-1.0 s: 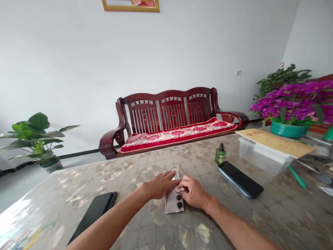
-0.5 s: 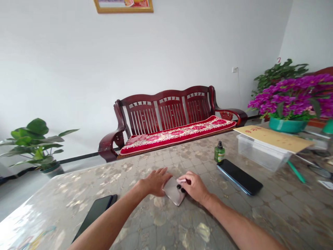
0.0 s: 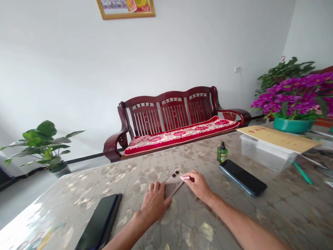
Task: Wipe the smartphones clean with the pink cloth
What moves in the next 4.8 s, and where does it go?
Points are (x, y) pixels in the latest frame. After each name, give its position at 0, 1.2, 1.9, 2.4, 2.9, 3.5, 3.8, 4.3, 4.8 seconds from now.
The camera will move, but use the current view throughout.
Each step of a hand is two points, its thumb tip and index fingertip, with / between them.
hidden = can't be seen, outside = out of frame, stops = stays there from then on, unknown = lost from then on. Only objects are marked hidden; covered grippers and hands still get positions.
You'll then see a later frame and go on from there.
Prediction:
rose-gold smartphone: (171, 186) (181, 195) stops
small pink cloth: (185, 178) (179, 184) (178, 174) (178, 181) (182, 179) (178, 188) (181, 180) (181, 173) (179, 177)
left hand: (170, 199)/(167, 186) (178, 218)/(183, 199) stops
right hand: (183, 178)/(182, 178) (182, 184)/(178, 187) (179, 173)/(178, 177) (180, 179)/(178, 185) (183, 174)/(179, 171) (183, 186)/(175, 186) (182, 179)/(179, 181) (181, 170)/(178, 171) (180, 178)/(178, 179)

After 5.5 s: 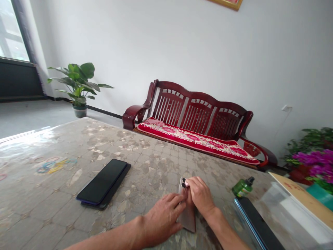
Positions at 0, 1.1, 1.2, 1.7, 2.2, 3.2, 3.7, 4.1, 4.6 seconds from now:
small pink cloth: (187, 184) (188, 188) (189, 189) (191, 194) (192, 192) (189, 183) (187, 190) stops
right hand: (191, 185)/(185, 187) (192, 189)/(186, 191) (192, 188)/(186, 191) (192, 186)/(190, 186) (194, 186)/(188, 184) (192, 185)/(186, 185) (191, 192)/(184, 191) (192, 185)/(187, 186) (191, 187)/(187, 188)

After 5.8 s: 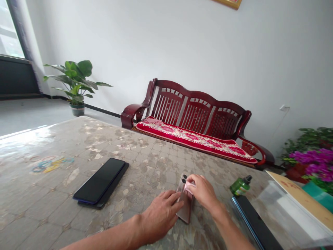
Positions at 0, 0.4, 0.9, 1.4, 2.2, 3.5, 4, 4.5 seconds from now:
rose-gold smartphone: (184, 199) (184, 198) (184, 198) (184, 198) (184, 198) (176, 192) (173, 191) (173, 191)
small pink cloth: (189, 187) (192, 190) (190, 182) (190, 182) (185, 189) (187, 188) (182, 180) (175, 184)
left hand: (178, 217)/(184, 212) (179, 217)/(184, 213) (178, 216)/(185, 209) (178, 214)/(187, 207) (177, 218)/(186, 208) (162, 204)/(171, 193) (163, 201)/(168, 188) (162, 201)/(168, 188)
right hand: (191, 185)/(187, 182) (193, 187)/(190, 188) (192, 182)/(187, 182) (192, 183)/(186, 182) (189, 189)/(181, 188) (193, 191)/(183, 188) (185, 182)/(179, 182) (179, 185)/(174, 186)

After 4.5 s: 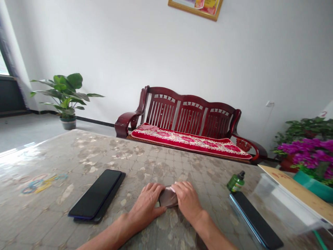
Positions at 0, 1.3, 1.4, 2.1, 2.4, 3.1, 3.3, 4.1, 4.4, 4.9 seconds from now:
small pink cloth: (173, 189) (190, 189) (190, 192) (193, 189) (194, 186) (182, 186) (175, 187) (177, 186) (178, 186) (175, 187)
left hand: (162, 207)/(166, 194) (161, 207)/(165, 196) (161, 207)/(165, 196) (165, 206)/(169, 198) (166, 203)/(169, 200) (165, 194)/(166, 195) (166, 193)/(165, 196) (164, 192)/(164, 193) stops
right hand: (177, 189)/(172, 190) (195, 191)/(187, 191) (195, 194)/(186, 193) (197, 191)/(189, 189) (198, 188)/(190, 184) (187, 192)/(180, 184) (178, 195)/(171, 186) (180, 191)/(173, 185) (181, 190)/(174, 185) (178, 191)/(172, 185)

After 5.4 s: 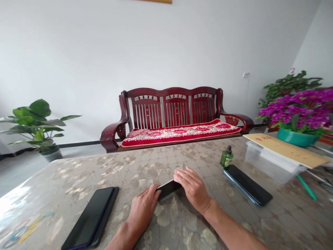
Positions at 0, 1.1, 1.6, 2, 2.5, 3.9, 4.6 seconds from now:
rose-gold smartphone: (171, 188) (172, 187) (175, 183) (174, 182) (177, 179) (170, 184) (169, 183)
small pink cloth: (177, 176) (185, 170) (185, 170) (187, 166) (188, 165) (173, 174) (181, 167)
left hand: (157, 191)/(160, 190) (157, 189)/(158, 192) (179, 181)/(178, 181) (177, 176)/(177, 178) (176, 175)/(178, 173) (171, 177)/(172, 176) (169, 176)/(169, 176)
right hand: (179, 181)/(173, 177) (187, 173)/(181, 170) (190, 173)/(182, 168) (192, 170)/(186, 164) (192, 171)/(188, 163) (179, 181)/(174, 172) (186, 172)/(180, 164)

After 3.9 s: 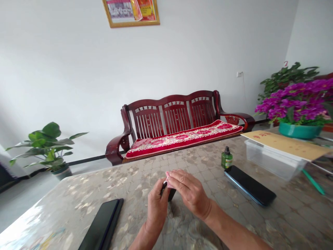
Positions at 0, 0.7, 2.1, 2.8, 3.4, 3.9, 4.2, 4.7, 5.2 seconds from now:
small pink cloth: (169, 181) (177, 173) (171, 180) (173, 183) (176, 178) (174, 179) (168, 183) (180, 174) (182, 175)
left hand: (169, 184)/(171, 183) (167, 183)/(168, 183) (167, 184)/(168, 186) (158, 196)/(160, 195) (159, 194)/(161, 193) (159, 192)/(161, 191) (159, 190)/(161, 190) (159, 191)/(161, 188) (160, 197)/(162, 189)
right hand: (176, 187)/(169, 178) (182, 178)/(175, 170) (175, 185)/(167, 178) (175, 187)/(169, 184) (178, 183)/(172, 180) (177, 185)/(170, 181) (173, 187)/(165, 184) (183, 178)/(178, 173) (187, 176)/(181, 170)

